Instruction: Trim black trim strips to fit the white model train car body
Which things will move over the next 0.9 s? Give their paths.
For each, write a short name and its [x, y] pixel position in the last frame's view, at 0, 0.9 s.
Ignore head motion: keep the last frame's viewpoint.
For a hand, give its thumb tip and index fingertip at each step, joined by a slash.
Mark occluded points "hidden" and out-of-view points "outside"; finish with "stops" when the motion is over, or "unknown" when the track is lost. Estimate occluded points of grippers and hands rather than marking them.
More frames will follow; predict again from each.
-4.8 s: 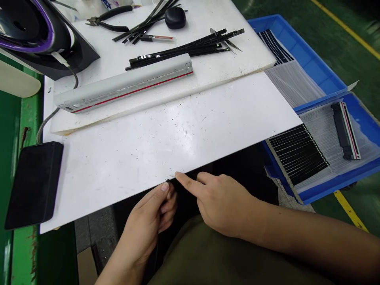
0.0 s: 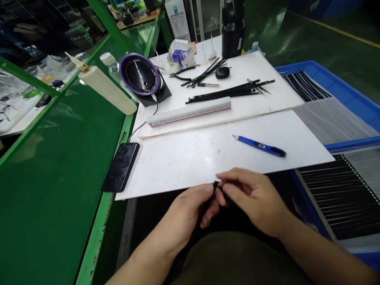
black trim strip: [216, 187] [256, 141]
white model train car body: [190, 112] [179, 122]
left hand: [212, 184]/[222, 203] [132, 133]/[140, 130]
right hand: [227, 184]/[218, 180] [326, 129]/[327, 144]

